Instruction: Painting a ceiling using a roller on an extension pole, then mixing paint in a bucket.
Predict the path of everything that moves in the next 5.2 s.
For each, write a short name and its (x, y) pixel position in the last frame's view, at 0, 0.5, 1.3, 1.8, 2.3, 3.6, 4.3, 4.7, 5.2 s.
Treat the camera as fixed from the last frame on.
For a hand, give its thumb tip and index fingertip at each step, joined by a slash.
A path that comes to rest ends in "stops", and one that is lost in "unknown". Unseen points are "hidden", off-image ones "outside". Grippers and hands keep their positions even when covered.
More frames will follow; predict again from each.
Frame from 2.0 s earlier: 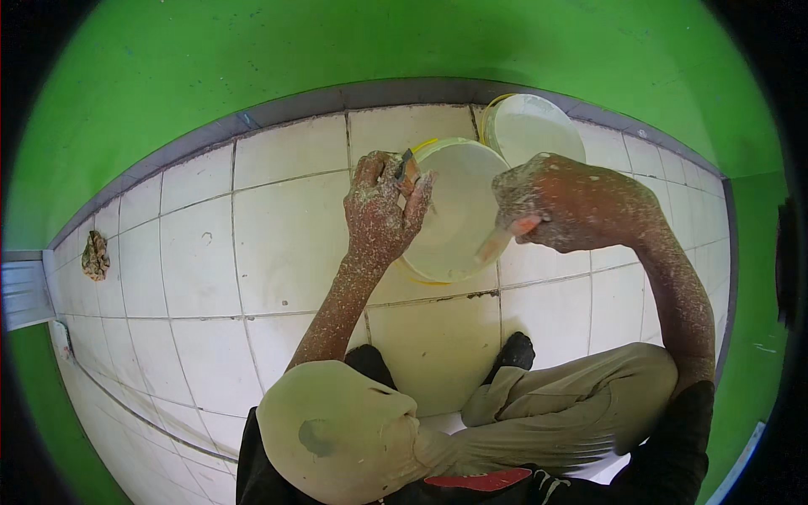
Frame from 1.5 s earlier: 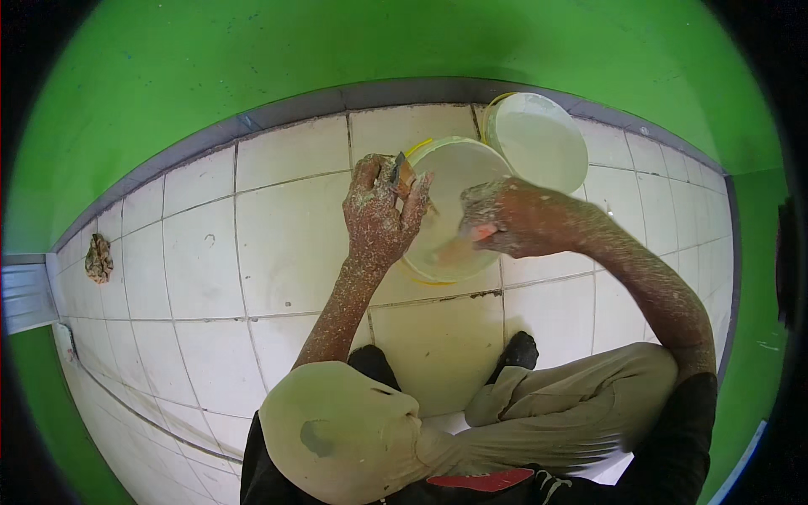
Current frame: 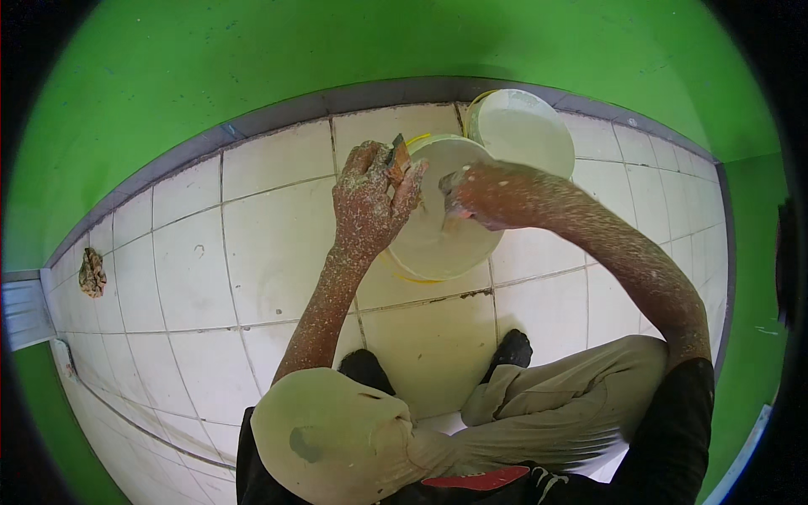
white paint bucket with yellow handle: (442, 208) (441, 209) (416, 188) (395, 184) (397, 183) (394, 184) (391, 183) (397, 178) (397, 178)
wide paintbrush with orange-tipped handle: (452, 217) (443, 223) (452, 181) (426, 180) (399, 148) (379, 191) (364, 198) (376, 169) (433, 181)
wooden stirring stick: (400, 162) (397, 162) (358, 178) (341, 219) (379, 245) (391, 255) (385, 249) (346, 205) (346, 136)
left hand: (416, 172)/(394, 156) (415, 172)/(394, 159) (364, 162)/(357, 167) (345, 216)/(332, 201) (398, 260)/(346, 212) (402, 267)/(384, 235) (403, 261)/(388, 233) (360, 205)/(333, 162) (365, 134)/(349, 124)
right hand: (467, 208)/(463, 202) (454, 215)/(450, 213) (477, 197)/(468, 193) (461, 180)/(464, 171) (447, 117)/(442, 130) (408, 187)/(406, 172) (375, 180)/(387, 179) (389, 155)/(404, 155) (462, 165)/(469, 164)

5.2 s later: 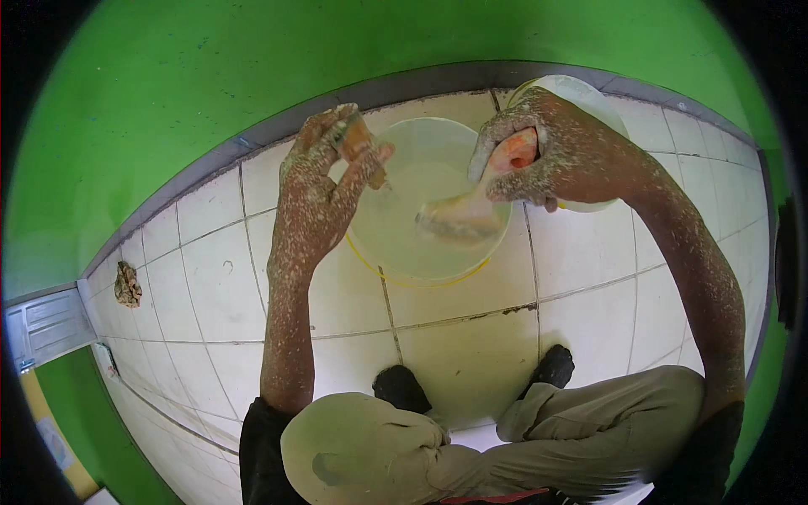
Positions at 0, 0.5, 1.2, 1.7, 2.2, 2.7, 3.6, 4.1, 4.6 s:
white paint bucket with yellow handle: (428, 202) (429, 203) (465, 240) (467, 245) (457, 241) (431, 225) (427, 216) (428, 216) (433, 213)
wide paintbrush with orange-tipped handle: (471, 208) (435, 233) (457, 260) (476, 263) (466, 263) (486, 270) (486, 247) (529, 251) (496, 228)
wooden stirring stick: (362, 151) (376, 144) (416, 166) (419, 165) (392, 163) (359, 181) (359, 171) (358, 175) (364, 171)
left hand: (384, 149)/(366, 134) (376, 123)/(374, 125) (430, 186)/(413, 164) (436, 185)/(413, 168) (414, 178)/(395, 174) (360, 157)/(359, 168) (363, 151)/(361, 171) stops
right hand: (507, 189)/(516, 185) (443, 229)/(452, 214) (486, 265)/(480, 256) (512, 267)/(503, 265) (511, 257)/(482, 251) (540, 304)/(511, 289) (565, 273)/(523, 262) (609, 262)/(571, 257) (550, 200)/(555, 202)

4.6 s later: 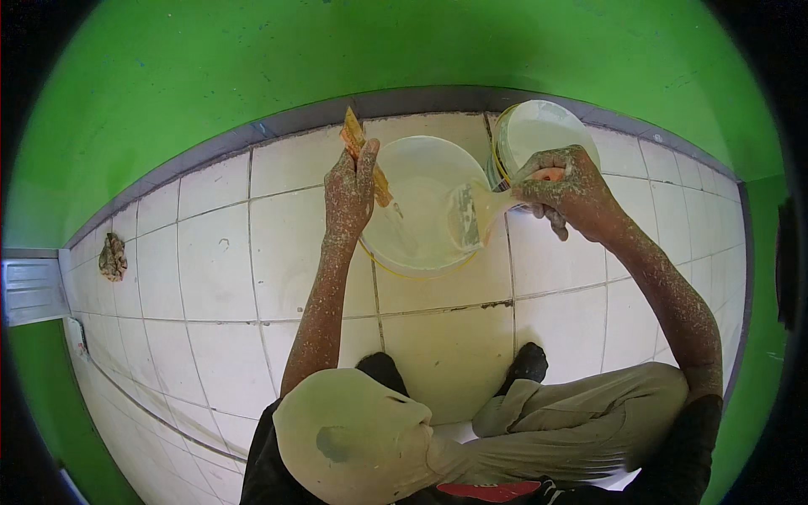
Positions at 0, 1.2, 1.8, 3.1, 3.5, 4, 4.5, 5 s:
white paint bucket with yellow handle: (543, 141) (543, 141) (543, 141) (543, 141) (543, 141) (537, 163) (546, 173) (548, 190)
wide paintbrush with orange-tipped handle: (480, 211) (502, 189) (469, 232) (611, 162) (575, 160) (555, 189) (537, 169) (517, 194)
wooden stirring stick: (370, 164) (366, 167) (369, 167) (368, 173) (361, 144) stops
left hand: (373, 145)/(368, 162) (372, 149)/(365, 166) (370, 147)/(365, 168) (368, 147)/(367, 156) (443, 106)/(420, 74) (528, 114)/(512, 115) (537, 129)/(528, 121) (541, 142)/(536, 128)
right hand: (524, 189)/(527, 192) (540, 183)/(547, 180) (527, 243)/(503, 222) (663, 199)/(662, 171) (602, 155)/(600, 159) (554, 162)/(561, 164) (544, 160)/(548, 159) (543, 209)/(533, 197)

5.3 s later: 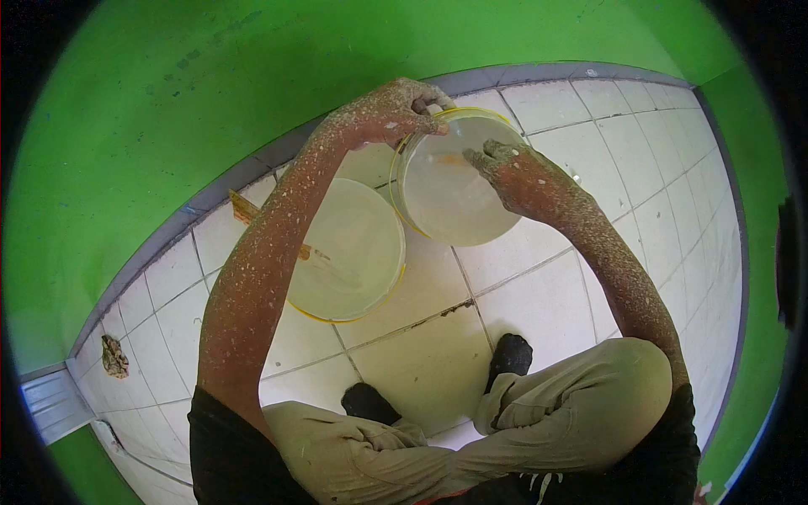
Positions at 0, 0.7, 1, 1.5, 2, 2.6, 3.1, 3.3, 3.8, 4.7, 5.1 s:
white paint bucket with yellow handle: (462, 177) (482, 190) (481, 191) (482, 189) (444, 146) (412, 139) stops
wide paintbrush with orange-tipped handle: (452, 160) (465, 175) (470, 181) (456, 181) (492, 149) (404, 241) (447, 236) (461, 231) (435, 189) (475, 198) (409, 254)
left hand: (456, 133)/(453, 112) (488, 156)/(482, 131) (483, 157)/(484, 126) (465, 153)/(463, 127) (400, 105)/(398, 103) (312, 95)/(302, 65) (288, 271)/(282, 256) (285, 272)/(293, 265) (288, 277)/(301, 277) (282, 280)/(291, 281) (283, 277)/(291, 278)
right hand: (500, 185)/(479, 163) (507, 191)/(501, 164) (491, 206)/(488, 193) (478, 184)/(475, 189) (545, 152)/(534, 155) (464, 226)/(455, 216) (504, 227)/(504, 216) (517, 218)/(515, 207) (496, 145)/(487, 160) (539, 149)/(529, 159) (471, 252)/(460, 233)

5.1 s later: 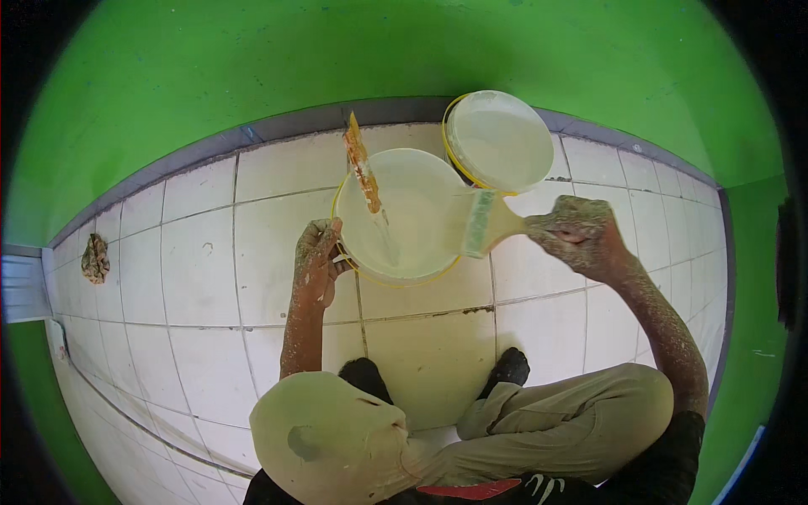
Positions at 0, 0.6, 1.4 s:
white paint bucket with yellow handle: (401, 217) (400, 218) (427, 243)
wide paintbrush with orange-tipped handle: (492, 222) (498, 160) (509, 157)
wooden stirring stick: (365, 173) (365, 173) (404, 190)
left hand: (335, 221)/(339, 228) (333, 222)/(341, 225) (367, 240)/(360, 235)
right hand: (537, 239)/(533, 220) (514, 148)/(519, 147) (408, 212)/(428, 178)

